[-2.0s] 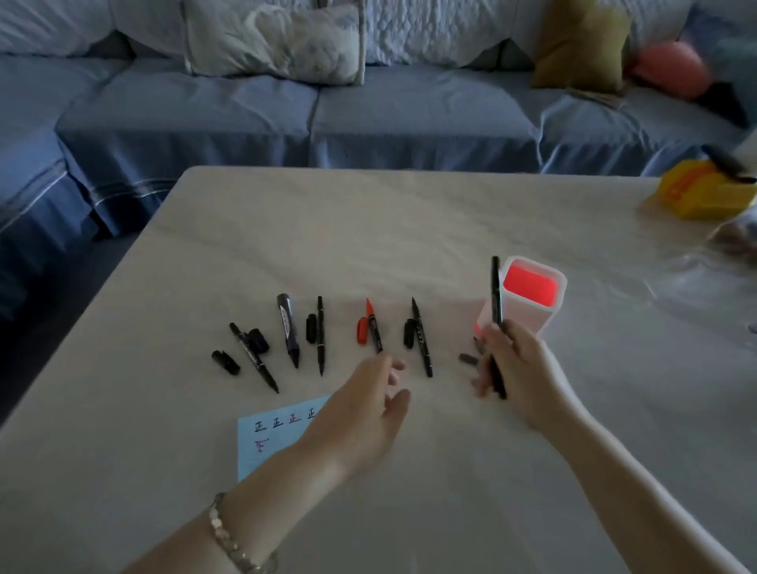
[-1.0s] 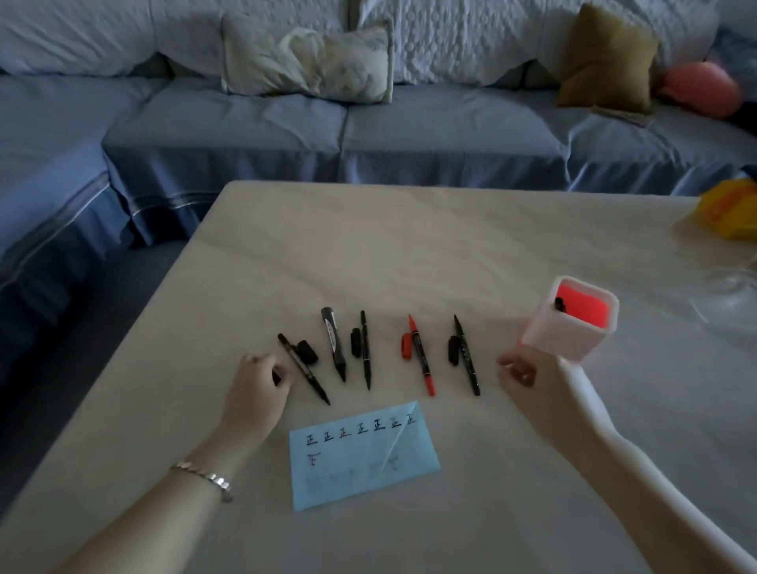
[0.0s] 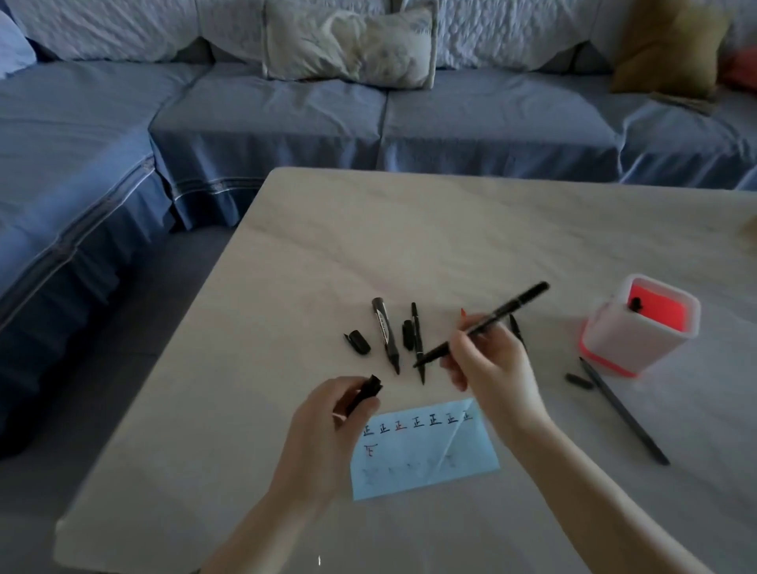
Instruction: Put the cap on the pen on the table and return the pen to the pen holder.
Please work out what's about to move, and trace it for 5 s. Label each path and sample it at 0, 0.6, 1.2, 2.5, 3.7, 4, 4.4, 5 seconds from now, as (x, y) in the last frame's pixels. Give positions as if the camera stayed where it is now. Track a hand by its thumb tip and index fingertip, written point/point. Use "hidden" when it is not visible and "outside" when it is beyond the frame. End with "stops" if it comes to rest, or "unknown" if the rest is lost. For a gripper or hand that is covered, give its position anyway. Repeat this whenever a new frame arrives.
thin black marker: (483, 324) (604, 415) (594, 438) (692, 306) (678, 311) stops
black marker cap: (364, 393) (493, 435) (544, 460) hidden hidden hidden hidden hidden
thick whiteboard marker: (386, 335) (386, 335) (386, 335) (386, 335) (379, 309) (381, 334) (544, 352) (574, 404)
wide black whiteboard marker cap: (357, 342) (357, 342) (357, 342) (357, 342) (321, 357) (326, 372) (432, 384) (493, 422)
left hand: (379, 395)/(382, 387) (485, 435)/(491, 429) (550, 450)/(544, 449) (460, 380)/(473, 379) (332, 361)/(335, 354) (339, 369)/(340, 373) (451, 388)/(450, 390) (515, 425)/(524, 435)
right hand: (452, 335)/(455, 343) (551, 412)/(553, 417) (557, 407)/(575, 459) (724, 332)/(703, 328) (391, 332)/(383, 302) (375, 342)/(382, 353) (544, 328)/(509, 351) (549, 381)/(549, 406)

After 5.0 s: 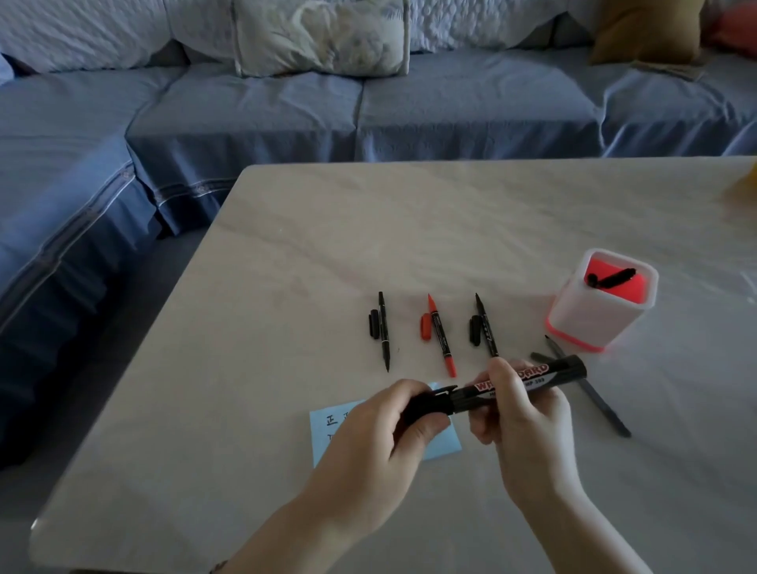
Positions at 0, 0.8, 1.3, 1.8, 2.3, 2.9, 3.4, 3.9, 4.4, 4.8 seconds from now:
thick whiteboard marker: (511, 383) (520, 380) (549, 335) (650, 287) (645, 279) stops
wide black whiteboard marker cap: (426, 406) (458, 402) (506, 370) hidden hidden hidden hidden hidden hidden hidden
thin black marker: (384, 331) (384, 331) (384, 331) (384, 331) (384, 331) (392, 311) (459, 289) (535, 332) (533, 351) (551, 360)
black marker cap: (374, 323) (374, 323) (374, 323) (374, 323) (375, 318) (329, 360) (359, 345) (428, 363) (448, 375) (470, 384)
left hand: (447, 408)/(450, 417) (477, 404)/(469, 434) (484, 363)/(469, 388) (426, 339)/(429, 361) (377, 313)/(368, 320) (331, 366)/(323, 366) (365, 347)/(371, 351) (439, 367)/(457, 362) (468, 375)/(487, 379) (497, 382)/(491, 398)
right hand: (488, 362)/(483, 387) (494, 362)/(500, 396) (516, 336)/(507, 345) (676, 297)/(666, 315) (625, 324)/(624, 297) (394, 331)/(395, 335) (437, 288)/(436, 305) (507, 321)/(498, 342) (494, 337)/(471, 367) (521, 363)/(490, 377)

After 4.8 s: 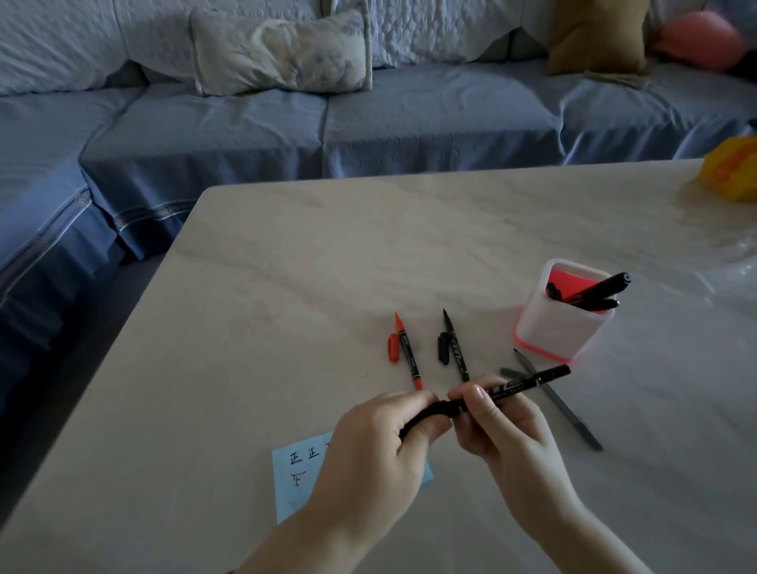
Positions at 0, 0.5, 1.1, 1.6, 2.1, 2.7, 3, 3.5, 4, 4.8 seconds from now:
thin black marker: (503, 391) (623, 301) hidden hidden hidden hidden hidden hidden hidden hidden
black marker cap: (431, 413) (576, 356) hidden hidden hidden hidden hidden hidden hidden hidden
red and black marker: (408, 352) (408, 352) (408, 352) (408, 352) (410, 349) (444, 383) (436, 396) (443, 417) (465, 448) (514, 387)
red marker cap: (393, 347) (393, 347) (393, 347) (406, 363) (339, 378) (334, 358) (343, 368) (376, 389) (394, 438) (481, 372)
left hand: (454, 413)/(451, 429) (456, 375)/(456, 359) (390, 333)/(388, 341) (407, 361)/(395, 376) (333, 392)/(343, 388) (342, 354)/(338, 346) (339, 353)/(331, 352) (376, 369)/(363, 370) (417, 429)/(411, 451) (473, 369)/(474, 386)
right hand: (470, 397)/(447, 408) (578, 322)/(560, 335) (586, 311)/(590, 281) (445, 370)/(439, 373) (424, 358)/(422, 361) (452, 401)/(442, 398) (448, 413)/(431, 405) (452, 431)/(433, 430) (449, 463)/(436, 427) (504, 395)/(498, 381)

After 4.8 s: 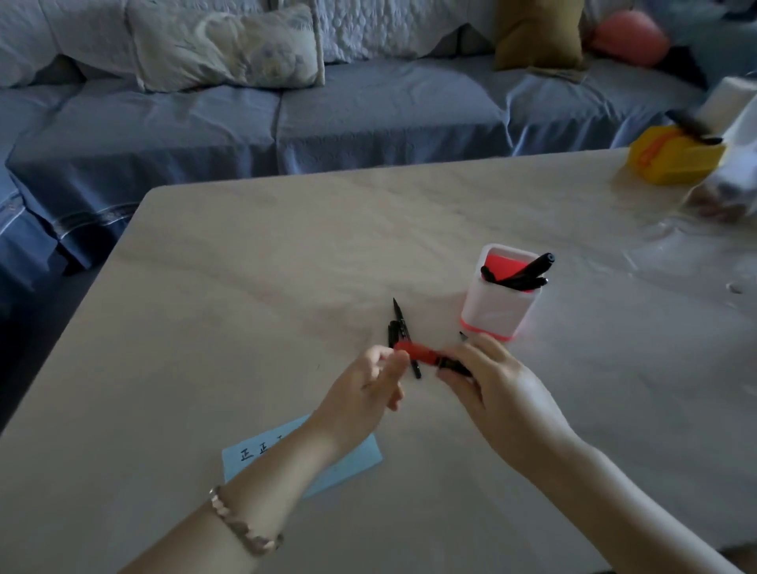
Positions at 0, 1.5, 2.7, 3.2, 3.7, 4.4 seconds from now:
red and black marker: (447, 363) (503, 266) stops
red marker cap: (415, 352) (505, 263) stops
thin black marker: (405, 333) (390, 330) (418, 402) (435, 421) (601, 202) hidden
black marker cap: (393, 333) (293, 356) (357, 404) (400, 413) (598, 169) hidden
left hand: (409, 349)/(413, 366) (298, 351)/(313, 364) (379, 399)/(385, 391) (394, 403)/(399, 393) (410, 376)/(412, 363) (463, 353)/(454, 350)
right hand: (436, 371)/(434, 359) (399, 350)/(398, 353) (405, 410)/(398, 396) (414, 426)/(400, 426) (586, 204)/(586, 178) (548, 275)/(541, 260)

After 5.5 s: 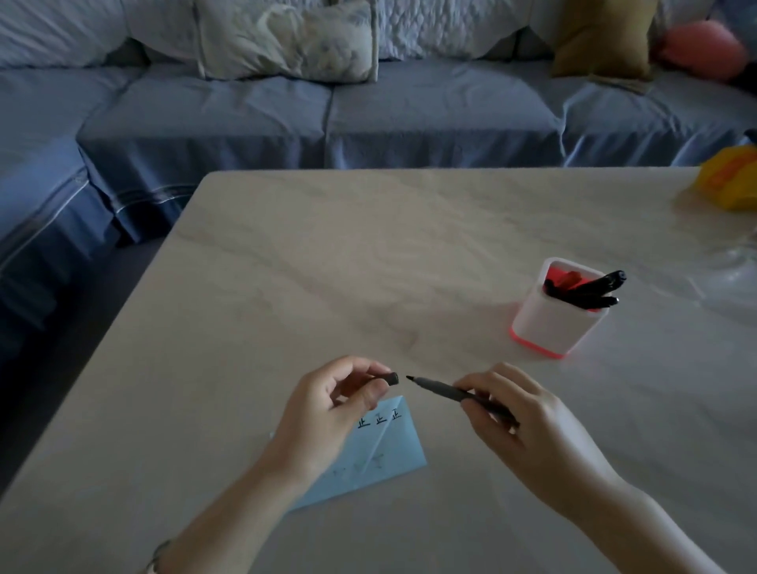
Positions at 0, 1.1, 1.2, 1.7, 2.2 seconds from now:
slim gray pen: (461, 396) (464, 408) (461, 402) (667, 259) (601, 286)
small gray pen cap: (386, 379) (411, 396) (412, 389) (610, 245) hidden
left hand: (387, 378)/(396, 376) (437, 398)/(441, 377) (429, 389)/(436, 380) (432, 364)/(440, 368) (419, 367)/(426, 381)
right hand: (464, 405)/(450, 390) (464, 411)/(450, 382) (463, 405)/(444, 388) (672, 253)/(669, 247) (594, 293)/(595, 268)

